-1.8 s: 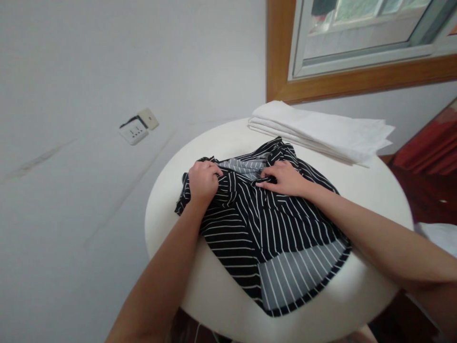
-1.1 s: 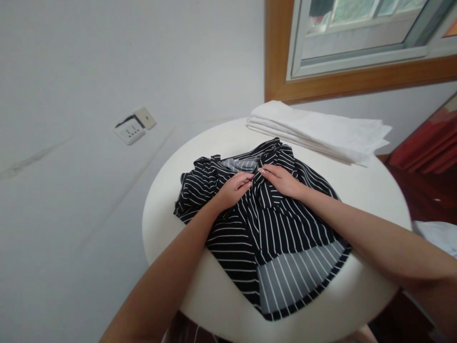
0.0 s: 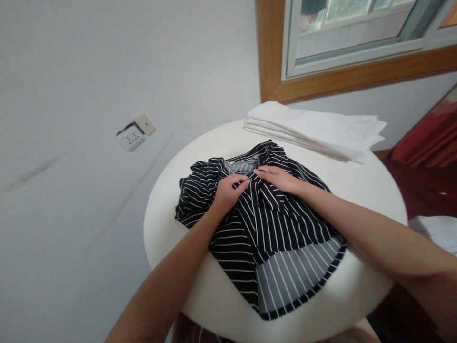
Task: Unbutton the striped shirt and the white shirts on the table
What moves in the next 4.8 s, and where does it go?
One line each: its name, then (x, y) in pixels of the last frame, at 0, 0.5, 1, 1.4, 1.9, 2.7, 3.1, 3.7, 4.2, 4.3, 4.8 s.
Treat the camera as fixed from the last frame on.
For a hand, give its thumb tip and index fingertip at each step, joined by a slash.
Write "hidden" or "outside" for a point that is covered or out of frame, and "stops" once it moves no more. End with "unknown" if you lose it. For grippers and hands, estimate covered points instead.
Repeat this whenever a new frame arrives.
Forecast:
black and white striped shirt: (258, 224) (258, 221) (257, 218) (258, 216) (258, 206) (257, 218) (257, 231) (202, 203) (183, 177) (173, 168) (86, 76)
left hand: (248, 181)/(249, 181) (257, 191)/(264, 189) (244, 180)/(248, 175) (243, 179)/(246, 177) (191, 160)/(199, 166) (218, 187)/(210, 172) (235, 170)/(232, 159) (202, 176)/(208, 158) (183, 164)/(180, 143) unknown
right hand: (254, 172)/(258, 181) (272, 152)/(270, 154) (275, 152)/(272, 154) (275, 152)/(273, 156) (293, 136)/(279, 149) (273, 166)/(270, 153) (245, 187)/(238, 175) (272, 165)/(268, 162) stops

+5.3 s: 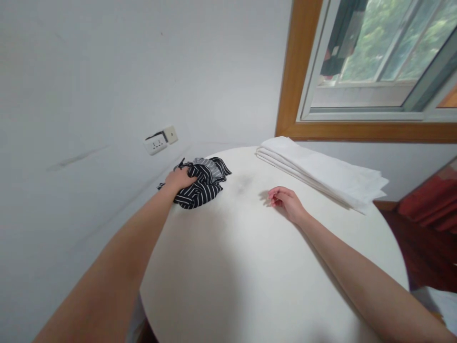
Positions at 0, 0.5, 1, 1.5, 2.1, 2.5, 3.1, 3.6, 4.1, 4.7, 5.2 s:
black and white striped shirt: (182, 148) (203, 179) (203, 179) (193, 181) stops
white button-up shirt: (323, 171) (323, 171) (323, 171) (322, 168) (319, 168) (282, 203) (294, 249) (308, 268) (288, 269) (259, 230) (257, 232)
right hand: (274, 196)/(270, 194) (274, 196)/(269, 194) (275, 194)/(270, 190) (326, 183)/(323, 179) (313, 175)/(310, 171) (264, 219)/(265, 224) (338, 342)/(327, 333) (347, 267)/(348, 247) (339, 239)/(330, 235) (292, 211)/(294, 200) (313, 202)/(310, 203)

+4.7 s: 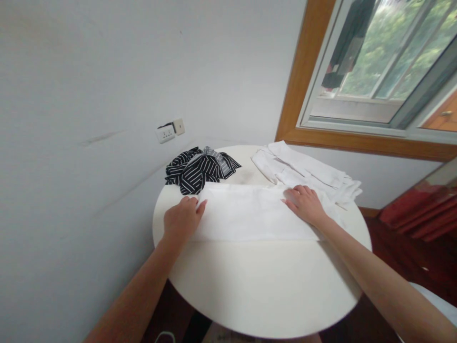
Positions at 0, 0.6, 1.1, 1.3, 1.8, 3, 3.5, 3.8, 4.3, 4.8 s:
white button-up shirt: (257, 213) (257, 211) (266, 257) (269, 263) (274, 248) (270, 259) (271, 255) (268, 255) (263, 242) (262, 243)
left hand: (204, 202)/(194, 207) (198, 206)/(198, 207) (203, 232)/(202, 243) (227, 230)/(233, 219) (235, 183)/(230, 189) (243, 225)/(238, 222) (183, 171)/(179, 165) (252, 190)/(252, 184) (250, 185)/(249, 181) (222, 162)/(219, 161)
right hand: (286, 201)/(289, 193) (304, 192)/(301, 194) (331, 280)/(320, 273) (299, 236)/(284, 224) (298, 180)/(302, 183) (279, 215)/(282, 220) (344, 159)/(347, 153) (274, 183)/(270, 181) (256, 179)/(255, 179) (255, 176)/(257, 180)

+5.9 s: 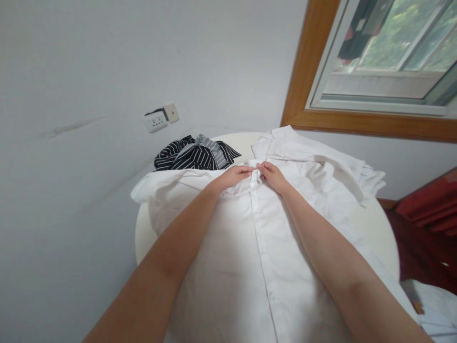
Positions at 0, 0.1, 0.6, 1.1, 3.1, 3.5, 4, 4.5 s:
left hand: (252, 174)/(257, 171) (252, 175)/(256, 172) (256, 179)/(255, 176) (255, 174)/(255, 173) (257, 195)/(255, 195) (255, 196)/(255, 196) (257, 194)/(252, 192) (254, 195)/(251, 195)
right hand: (257, 165)/(261, 173) (257, 165)/(261, 173) (255, 168)/(258, 174) (256, 168)/(258, 175) (264, 162)/(269, 173) (262, 162)/(267, 174) (267, 162)/(271, 168) (275, 158)/(278, 163)

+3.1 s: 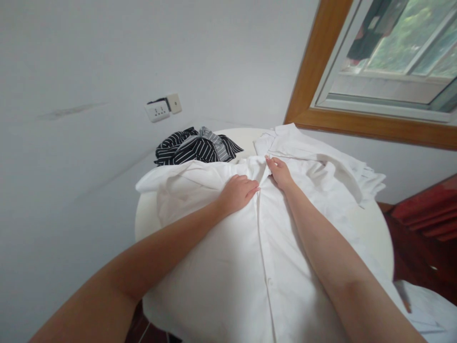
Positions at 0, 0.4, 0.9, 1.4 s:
right hand: (267, 157)/(271, 169) (265, 158)/(269, 170) (270, 158)/(273, 164) (278, 154)/(280, 159)

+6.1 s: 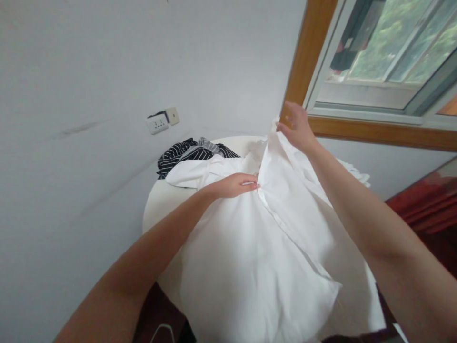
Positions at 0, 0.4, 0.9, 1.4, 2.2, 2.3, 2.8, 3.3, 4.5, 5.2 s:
white button-up shirt: (264, 238) (264, 235) (263, 236) (259, 234) (259, 231) (259, 232) (260, 231) (260, 229) (258, 230) (262, 232)
left hand: (261, 188)/(262, 191) (255, 193)/(251, 198) (253, 193)/(251, 197) (250, 195)/(247, 198) (251, 190)/(252, 188) (252, 191)/(251, 189) (254, 189)/(253, 188) (251, 186)/(248, 184) (260, 198)/(261, 201) (260, 196)/(264, 193)
right hand: (279, 119)/(282, 109) (264, 201)/(263, 195) (268, 198)/(268, 198) (276, 193)/(274, 196) (281, 186)/(281, 189) (281, 186)/(281, 189) (279, 189)/(278, 191) (277, 192)/(276, 194) (265, 207)/(262, 201) (277, 193)/(275, 197)

